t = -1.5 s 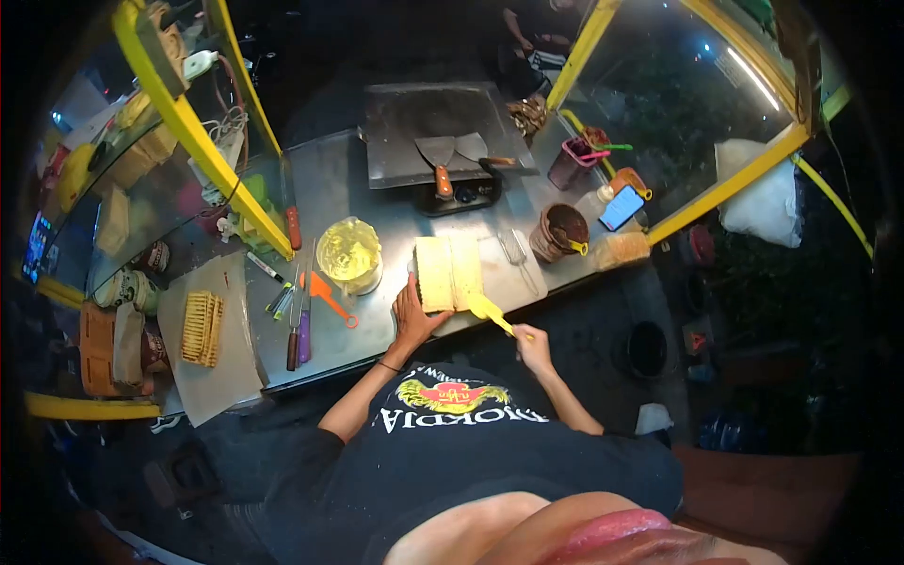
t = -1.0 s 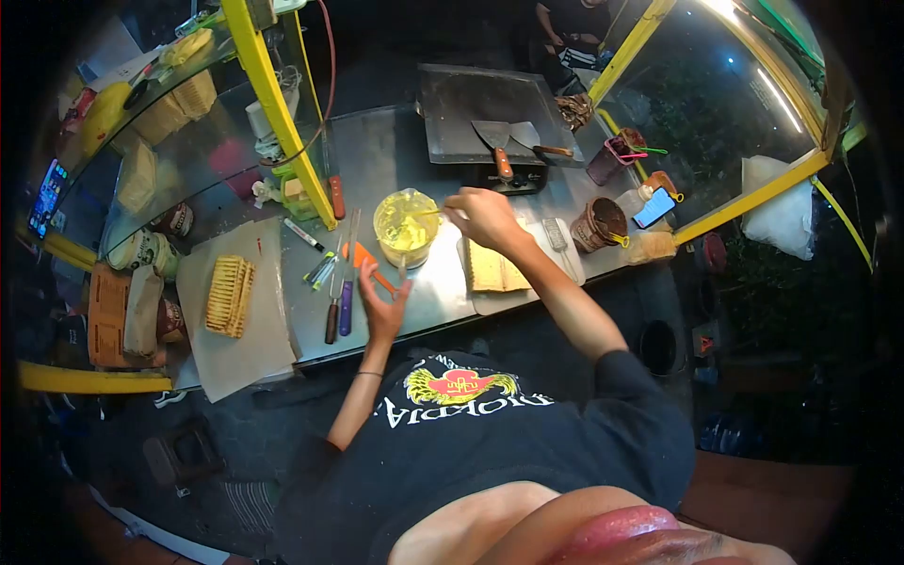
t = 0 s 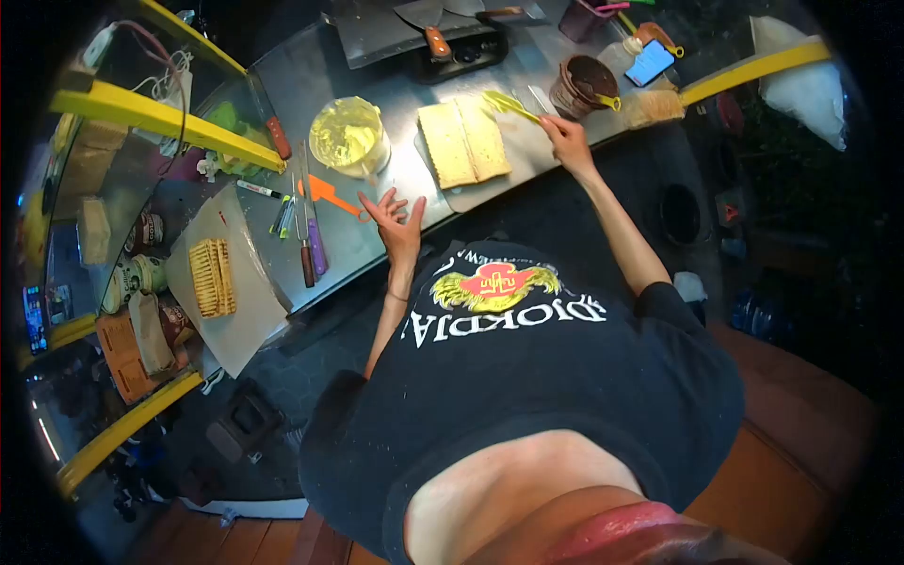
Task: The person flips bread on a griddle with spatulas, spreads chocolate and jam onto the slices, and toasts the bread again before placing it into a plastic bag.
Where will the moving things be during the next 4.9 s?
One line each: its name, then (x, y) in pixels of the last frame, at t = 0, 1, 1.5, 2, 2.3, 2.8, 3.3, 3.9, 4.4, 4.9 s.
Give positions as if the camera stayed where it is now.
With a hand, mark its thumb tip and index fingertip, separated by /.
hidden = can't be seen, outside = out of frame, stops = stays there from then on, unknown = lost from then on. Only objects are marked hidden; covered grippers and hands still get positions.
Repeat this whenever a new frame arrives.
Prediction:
split white bread loaf: (463, 143) (463, 143) (463, 143) (463, 143) (471, 135) (455, 53) outside outside stops
yellow plastic spoon: (514, 107) (516, 144) (536, 173) hidden hidden hidden hidden hidden (355, 127) hidden
left hand: (423, 198)/(366, 187) (475, 183)/(424, 160) (479, 181)/(422, 154) (409, 128)/(432, 139) (429, 119)/(457, 118) (387, 23)/(445, 16) outside outside (375, 194)/(343, 195) (368, 172)/(314, 170)
right hand: (541, 116)/(535, 116) (547, 143)/(538, 137) (561, 172)/(554, 165) (434, 91)/(427, 85) (515, 119)/(500, 131) (575, 76)/(552, 88) (598, 240)/(583, 242) (610, 208)/(615, 221) (367, 124)/(355, 111) (343, 126)/(338, 122)

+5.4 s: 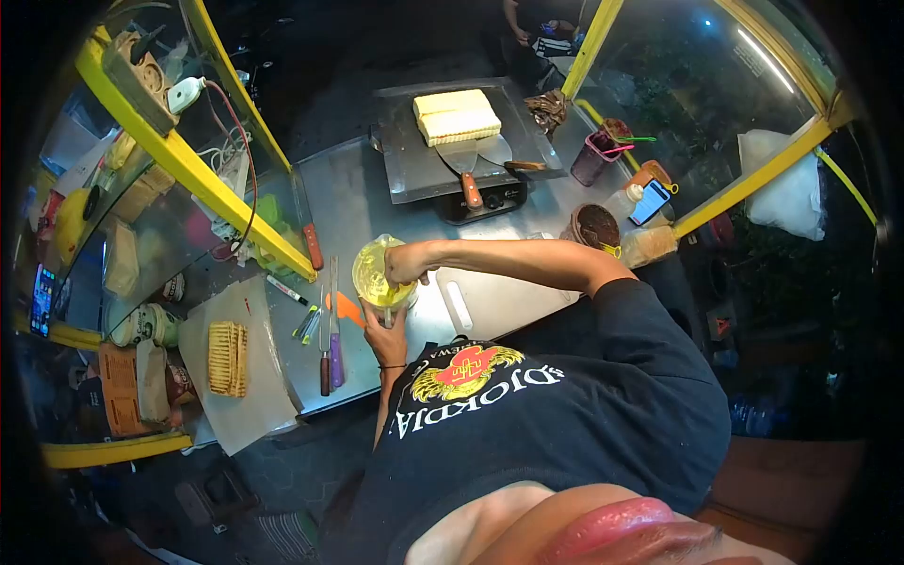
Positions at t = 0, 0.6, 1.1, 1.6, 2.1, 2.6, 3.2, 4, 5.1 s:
yellow plastic spoon: hidden (426, 192) (486, 122) (446, 135) (469, 127) (489, 118) (451, 124) (458, 149) (399, 261)
metal spatula with orange-brown wooden handle: (465, 172) (465, 172) (460, 170) (418, 132) (420, 134) (414, 134) (416, 135) (465, 181) (455, 185)
left hand: (406, 304)/(365, 290) (392, 315)/(359, 297) (463, 184)/(470, 202) (421, 147)/(402, 163) (422, 148)/(408, 165) (413, 142)/(401, 164) (414, 144)/(404, 166) (457, 198)/(469, 214) (408, 308)/(361, 296)
right hand: (395, 282)/(397, 285) (465, 184)/(459, 191) (503, 133)/(500, 131) (466, 136)/(463, 135) (477, 132)/(475, 137) (501, 118)/(498, 118) (466, 125)/(465, 124) (496, 146)/(492, 149) (413, 241)/(425, 248)

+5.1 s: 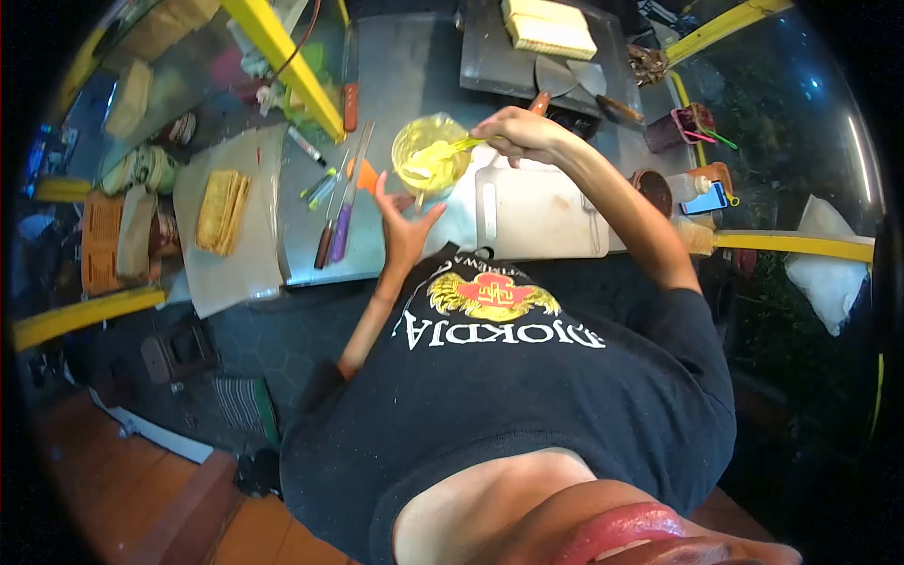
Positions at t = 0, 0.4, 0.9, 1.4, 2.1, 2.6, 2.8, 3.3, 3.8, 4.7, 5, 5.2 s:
yellow plastic spoon: (452, 147) (604, 45) (559, 40) (572, 35) (530, 35) (576, 45) (592, 39) (548, 35) (533, 27) (516, 14) (522, 19) (579, 15)
metal spatula with orange-brown wooden handle: (545, 90) (555, 90) (495, 25) (506, 12) (518, 24) (516, 20) (515, 19) (511, 16) (507, 9) (508, 15) (512, 22) (522, 24)
left hand: (440, 202)/(392, 174) (534, 113)/(545, 128) (486, 36)/(475, 56) (493, 20)/(476, 35) (516, 32)/(493, 46) (506, 24)/(488, 44) (502, 22)/(484, 42) (501, 18)/(478, 31) (506, 11)/(487, 25) (511, 14)/(497, 32) (509, 20)/(503, 44) (520, 23)/(511, 45)
right hand: (476, 131)/(487, 143) (618, 55)/(615, 55) (582, 47)/(580, 45) (584, 40)/(578, 41) (559, 45)/(554, 45) (588, 52)/(584, 55) (602, 52)/(600, 51) (583, 36)/(577, 35) (557, 24)/(552, 26) (539, 22)/(533, 17) (550, 23)/(540, 17) (591, 13)/(589, 18)

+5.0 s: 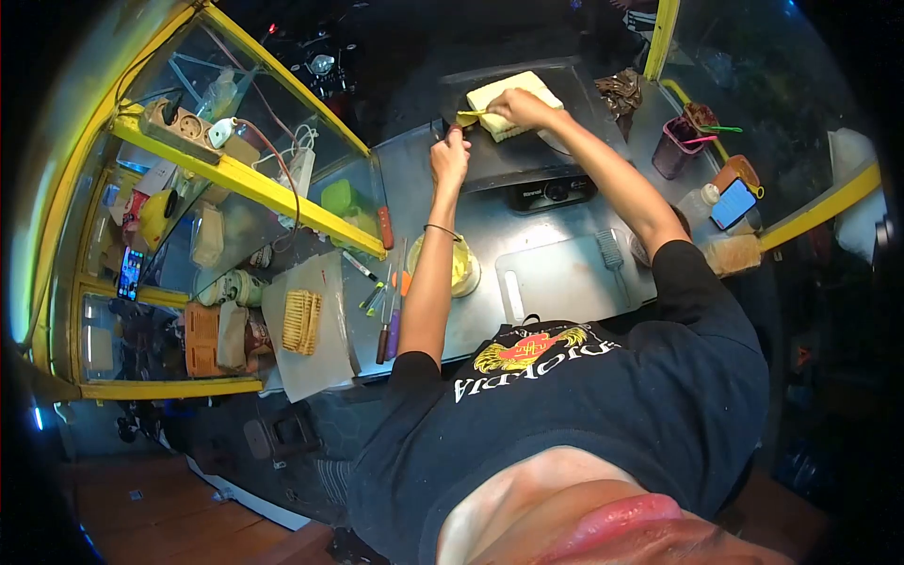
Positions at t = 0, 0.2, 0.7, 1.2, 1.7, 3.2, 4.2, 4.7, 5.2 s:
yellow plastic spoon: (475, 113) (530, 78) (491, 133) (437, 270) hidden (508, 91) (475, 115) (476, 104) (499, 92)
metal spatula with orange-brown wooden handle: (459, 124) (463, 125) (497, 178) (486, 177) (486, 177) (448, 134) (445, 124) stops
left hand: (457, 124)/(466, 145) (460, 126)/(467, 146) (498, 196)/(516, 197) (445, 303)/(414, 302) (459, 291)/(428, 282) (442, 147)/(444, 164) (445, 131)/(445, 152) stops
right hand: (498, 105)/(490, 103) (539, 70)/(540, 76) (508, 115)/(504, 109) (423, 265)/(418, 263) (435, 262)/(447, 261) (523, 88)/(521, 88) (500, 111)/(495, 108) (497, 109)/(496, 109) (507, 85)/(505, 84)

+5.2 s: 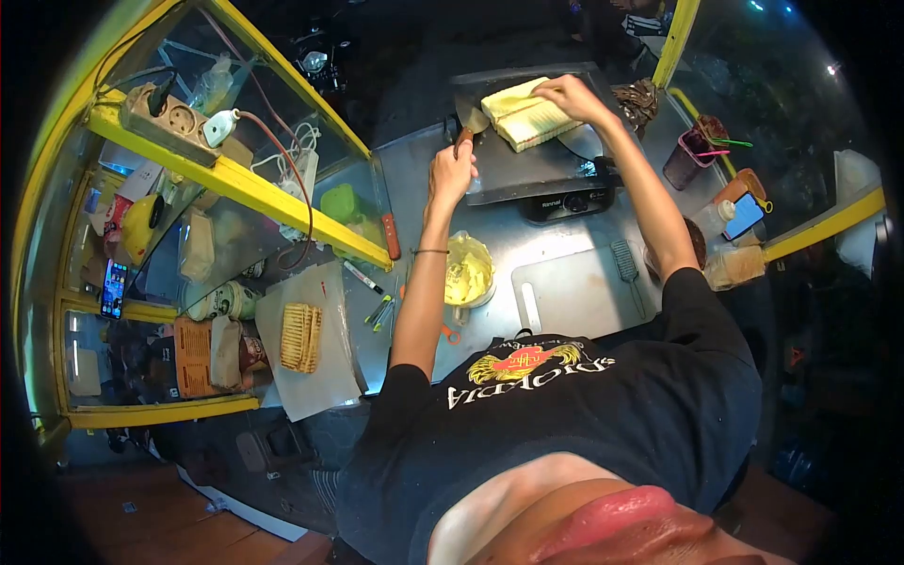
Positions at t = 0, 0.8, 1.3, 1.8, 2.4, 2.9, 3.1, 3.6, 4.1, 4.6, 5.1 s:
yellow plastic spoon: (525, 96) (583, 116) (499, 225) (484, 279) stops
metal spatula with orange-brown wooden handle: (469, 129) (476, 143) (506, 161) (533, 178) stops
purple-handled knife: (403, 329) (403, 329) (403, 329) (403, 329) (403, 329) (403, 329) (403, 329) (406, 358) (411, 315) stops
bread loaf in clear plastic bag: (196, 246) (196, 246) (196, 246) (196, 246) (196, 246) (196, 246) (196, 246) (196, 246) (196, 246) (208, 239) (212, 265)
left hand: (468, 135)/(471, 156) (477, 152)/(482, 176) (541, 223)/(553, 227) (333, 285)/(342, 283) (344, 237)/(343, 231) (329, 276)/(325, 270) (395, 354)/(383, 343) (405, 393)/(394, 386) (350, 352)/(349, 336) (202, 220)/(192, 208) (195, 296)/(205, 286)
right hand: (537, 89)/(533, 89) (605, 112)/(601, 109) (529, 213)/(522, 204) (572, 302)/(560, 294) (451, 409)/(451, 394) (431, 426)/(432, 413) (442, 421)/(440, 410) (398, 388)/(400, 376) (397, 357)/(401, 346) (485, 424)/(485, 420) (476, 445)/(483, 440)

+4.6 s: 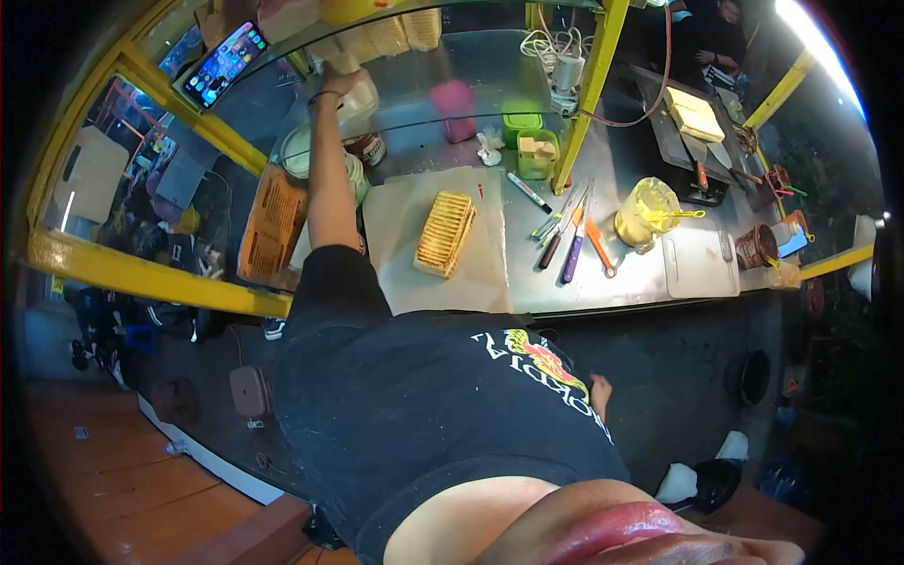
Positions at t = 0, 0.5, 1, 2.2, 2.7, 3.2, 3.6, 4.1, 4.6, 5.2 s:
bread loaf in clear plastic bag: (353, 90) (353, 117) (684, 324) (736, 252) (737, 264) (742, 280) (757, 283) (768, 291) (768, 332) (752, 293)
left hand: (364, 63)/(343, 51) (318, 142)/(327, 141) (681, 337)/(691, 287) (749, 217)/(744, 231) (750, 297)/(750, 256) (750, 315)/(740, 279) (759, 317)/(755, 281) (774, 293)/(765, 268) (781, 327)/(787, 322) (762, 305)/(774, 286)
right hand: (595, 369)/(592, 367) (571, 395)/(573, 392) (691, 325)/(691, 308) (730, 275)/(733, 245) (750, 252)/(731, 250) (767, 311)/(759, 270) (772, 315)/(771, 271) (789, 303)/(770, 286) (781, 339)/(770, 325) (765, 295)/(755, 289)

